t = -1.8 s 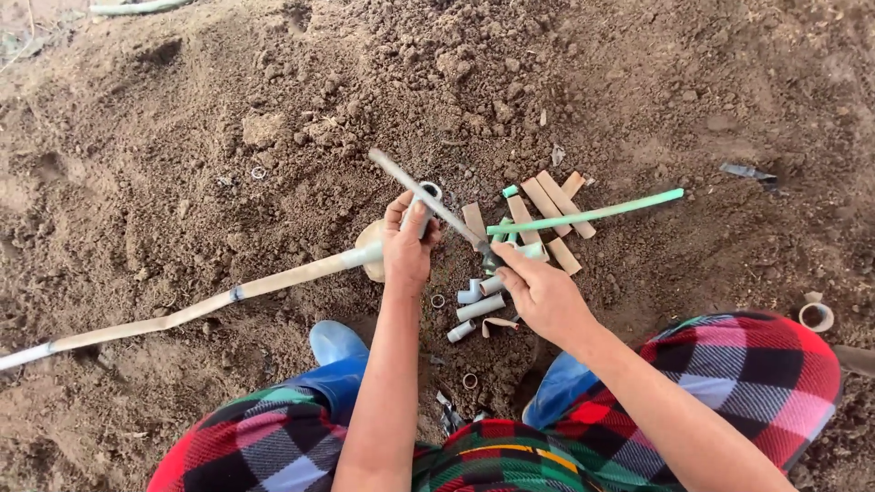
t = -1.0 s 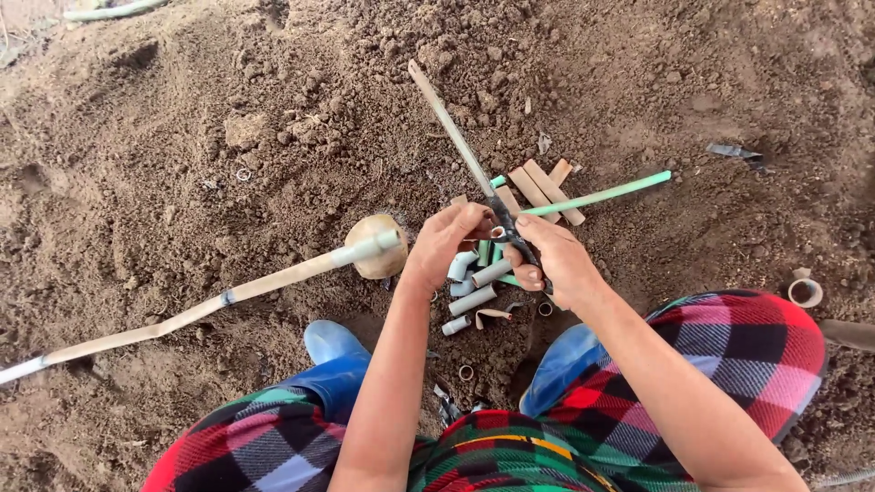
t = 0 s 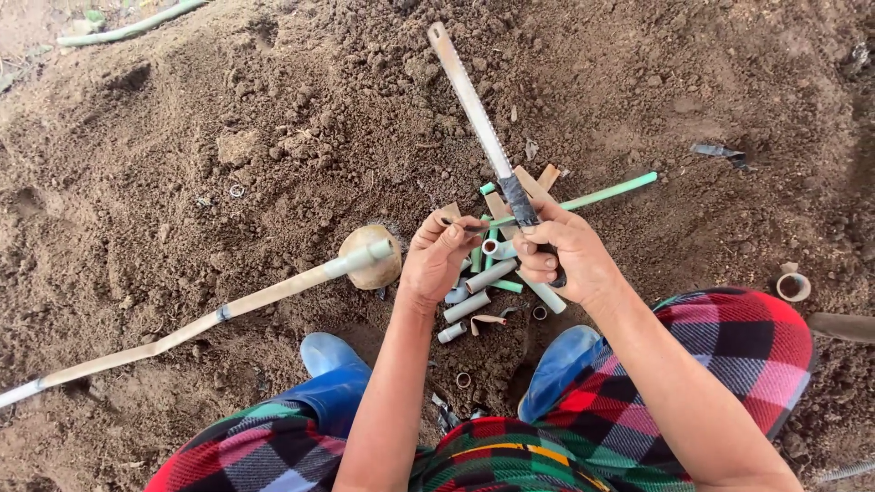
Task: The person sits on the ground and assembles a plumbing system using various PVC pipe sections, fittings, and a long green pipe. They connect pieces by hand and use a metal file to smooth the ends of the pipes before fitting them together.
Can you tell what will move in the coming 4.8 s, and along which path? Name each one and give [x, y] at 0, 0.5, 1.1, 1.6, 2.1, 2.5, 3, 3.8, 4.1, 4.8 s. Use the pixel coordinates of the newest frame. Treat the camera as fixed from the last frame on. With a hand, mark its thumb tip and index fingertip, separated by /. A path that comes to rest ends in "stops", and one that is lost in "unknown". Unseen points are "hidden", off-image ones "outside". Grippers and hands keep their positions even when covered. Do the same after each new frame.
metal saw blade with black taped handle: [498, 157] [494, 159] [392, 262] [383, 261] [485, 168] [502, 155] [481, 157] [469, 157] [472, 154] [447, 180]
left hand: [456, 224]/[457, 224] [486, 244]/[490, 239] [496, 251]/[493, 252] [490, 253]/[487, 254] [463, 209]/[466, 205] [510, 234]/[506, 227] [506, 234]/[504, 230] [513, 230]/[511, 230] [512, 232]/[510, 232] [508, 231]/[507, 237]
right hand: [525, 233]/[516, 209] [525, 229]/[525, 212] [478, 300]/[485, 306] [480, 301]/[488, 288] [518, 236]/[511, 233] [533, 230]/[526, 226] [521, 220]/[509, 213] [526, 244]/[524, 207] [518, 241]/[519, 231] [519, 233]/[510, 222]

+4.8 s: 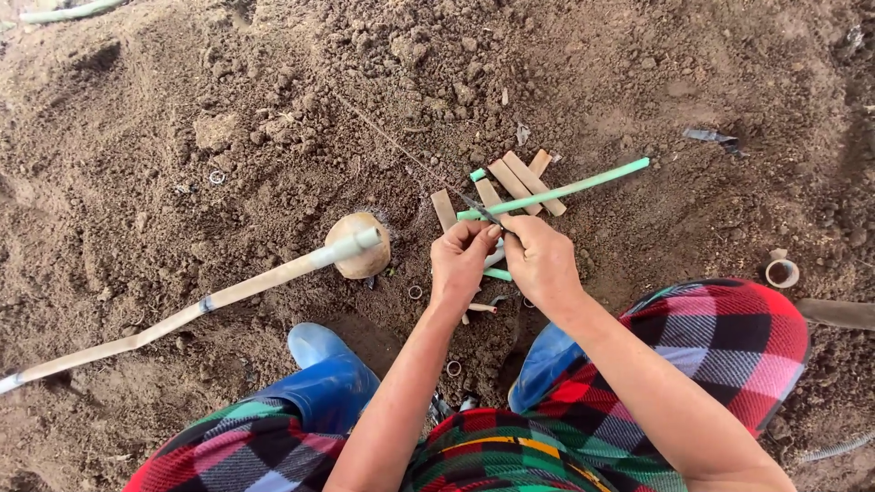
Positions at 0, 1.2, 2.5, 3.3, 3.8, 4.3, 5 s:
metal saw blade with black taped handle: [437, 178] [433, 164] [439, 158] [437, 174] [444, 175] [447, 188] [461, 188]
left hand: [499, 229]/[498, 234] [495, 221]/[494, 228] [485, 222]/[481, 213] [479, 214]/[479, 219] [491, 221]/[488, 227] [484, 231]/[485, 225] [474, 233]/[477, 230]
right hand: [510, 230]/[501, 219] [504, 234]/[500, 218] [500, 234]/[496, 231] [499, 232]/[493, 237] [498, 227]/[491, 244] [489, 235]/[486, 248] [495, 224]/[481, 246]

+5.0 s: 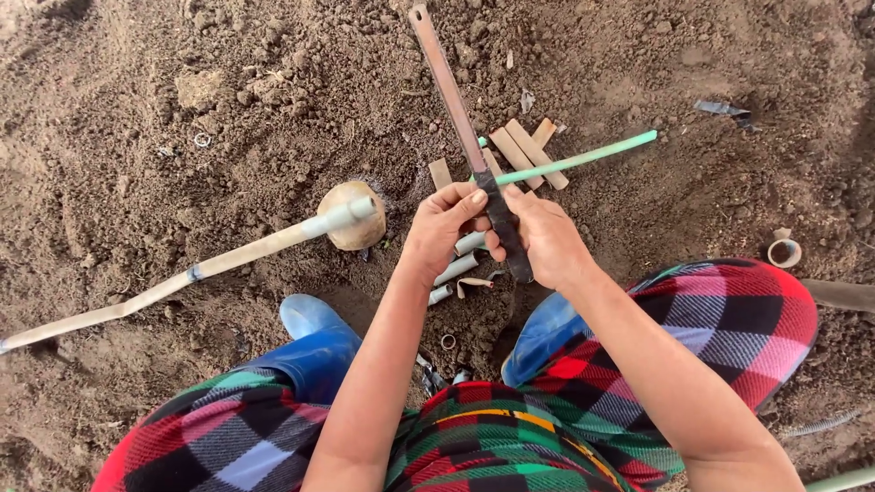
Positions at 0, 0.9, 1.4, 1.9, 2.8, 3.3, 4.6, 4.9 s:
metal saw blade with black taped handle: [470, 145] [721, 89] [525, 143] [523, 149] [532, 144] [530, 144] [442, 177] [437, 202]
pale grey PVC elbow fitting: hidden [444, 219] [441, 242] [402, 185] [431, 238] [434, 236] [407, 163] [383, 158]
left hand: [481, 195]/[484, 192] [425, 214]/[417, 211] [442, 253]/[423, 243] [400, 187]/[394, 178] [432, 236]/[418, 241] [433, 235]/[421, 231] [404, 158]/[393, 147] [384, 156]/[372, 146]
right hand: [508, 187]/[491, 211] [680, 156]/[681, 113] [539, 202]/[527, 209] [537, 200]/[530, 182] [553, 191]/[545, 170] [553, 192]/[545, 169] [471, 221]/[456, 197] [471, 241]/[457, 214]

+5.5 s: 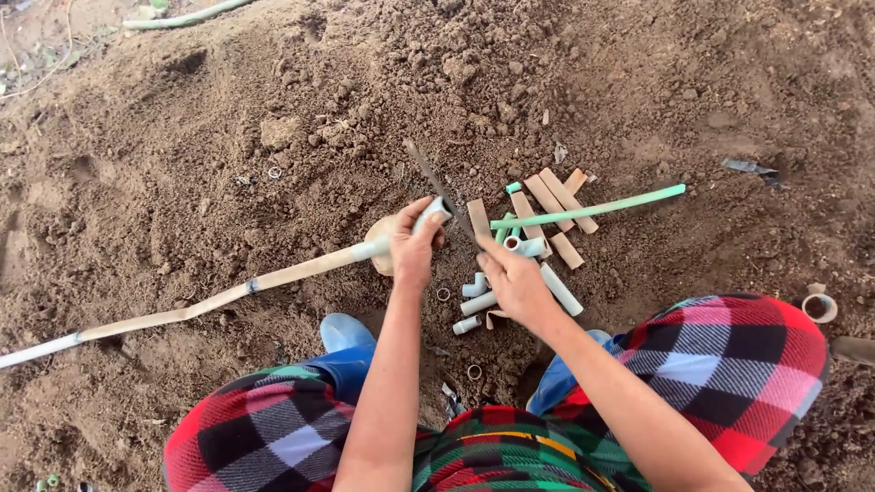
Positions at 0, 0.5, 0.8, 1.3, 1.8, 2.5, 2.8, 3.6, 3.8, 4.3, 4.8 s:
metal saw blade with black taped handle: [461, 219] [478, 198] [457, 241] [469, 221] [456, 243] [465, 230] [479, 212] [590, 217] [618, 244] [612, 242] [608, 253]
pale grey PVC elbow fitting: [432, 215] [456, 217] [416, 205] [442, 215] [419, 210] [438, 213] [443, 215] [466, 284] [457, 289] [461, 283] [467, 280]
left hand: [436, 210]/[424, 198] [455, 219]/[445, 204] [418, 205]/[409, 194] [443, 212]/[436, 204] [422, 211]/[411, 202] [442, 216]/[430, 206] [446, 216]/[437, 207] [463, 287]/[448, 280] [452, 297]/[439, 288] [453, 297]/[447, 289] [446, 291]/[440, 289]
right hand: [486, 261]/[474, 242] [496, 244]/[489, 227] [486, 278]/[475, 256] [494, 263]/[485, 244] [485, 283]/[476, 261] [495, 275]/[488, 253] [508, 267]/[501, 244] [569, 247]/[591, 239] [593, 265]/[615, 265] [570, 268]/[599, 259] [489, 306]/[489, 308]

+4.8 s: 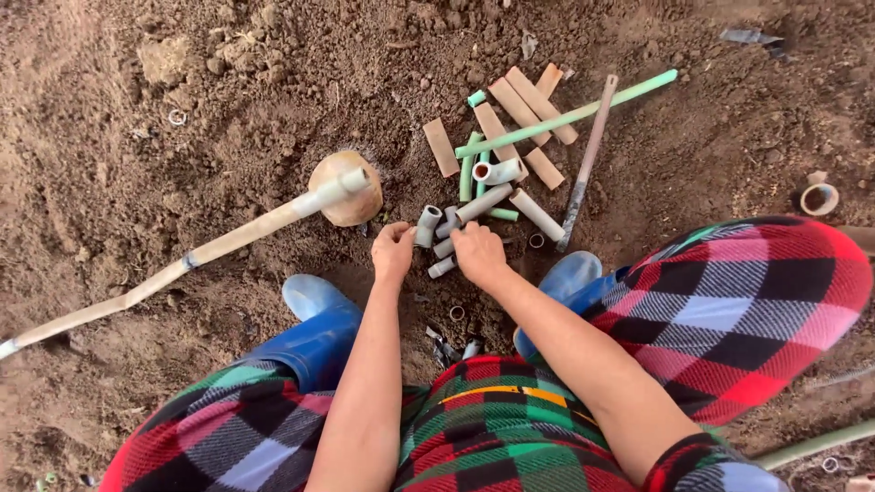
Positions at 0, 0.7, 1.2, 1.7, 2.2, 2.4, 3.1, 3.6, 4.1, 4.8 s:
long green pipe: [567, 118] [567, 118] [567, 118] [567, 118] [567, 118] [567, 118] [567, 118] [566, 126] [559, 151] [559, 175]
long bent beige pipe with grey coupling: [187, 261] [187, 261] [187, 261] [187, 261] [187, 261] [187, 261] [187, 261] [187, 261] [187, 261] [197, 282]
short grey pipe piece: [446, 247] [458, 247] [458, 249] [461, 237] [457, 252] stops
flat tan strip: [482, 262] [490, 273] [474, 261] [522, 200] stops
small blue-grey elbow fitting: [447, 223] [447, 223] [447, 223] [447, 223] [449, 226] [437, 224] [462, 215] [459, 227] [456, 242] [456, 242]
left hand: [411, 231]/[405, 229] [415, 231]/[410, 230] [442, 247]/[438, 241] [448, 239]/[443, 233] [445, 246]/[436, 240] [451, 237]/[434, 237] [447, 177]/[426, 170] [467, 180]/[453, 177] [433, 204]/[434, 202] [358, 206]/[345, 195]
right hand: [460, 242]/[461, 243] [493, 232]/[494, 236] [485, 261]/[491, 258] [465, 228]/[474, 212] [457, 240]/[460, 230] [457, 225]/[468, 214] [455, 224]/[465, 208] [458, 218]/[459, 209] [493, 162]/[499, 173] [498, 158]/[506, 164]

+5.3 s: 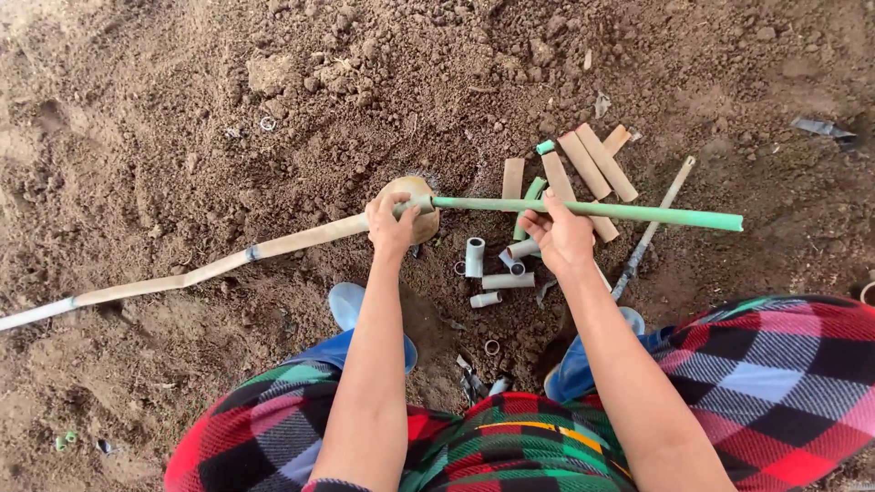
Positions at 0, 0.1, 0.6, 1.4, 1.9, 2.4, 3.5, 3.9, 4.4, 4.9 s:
long green pipe: [581, 208] [578, 207] [540, 176] [634, 196] [621, 199] [620, 185] [634, 183] stops
long bent beige pipe with grey coupling: [252, 253] [253, 252] [249, 253] [247, 249] [249, 256] [259, 242] [324, 237] [276, 244] stops
short light grey pipe piece: [600, 277] [600, 277] [600, 277] [600, 277] [600, 277] [600, 277] [555, 252] [552, 235] [491, 198] [455, 188]
left hand: [417, 206]/[407, 200] [417, 206]/[408, 200] [415, 205]/[405, 199] [416, 225]/[397, 192] [382, 230]/[377, 208] [388, 211]/[387, 190] [476, 188]/[464, 173] [390, 203]/[374, 187] [365, 210]/[362, 226] [372, 212]/[375, 224]
right hand: [550, 190]/[550, 202] [544, 190]/[544, 204] [514, 170]/[515, 180] [614, 179]/[617, 193] [615, 187]/[624, 190] [592, 194]/[588, 188] [519, 231]/[515, 238] [511, 245]/[525, 240] [478, 198]/[491, 194] [452, 187]/[461, 186]

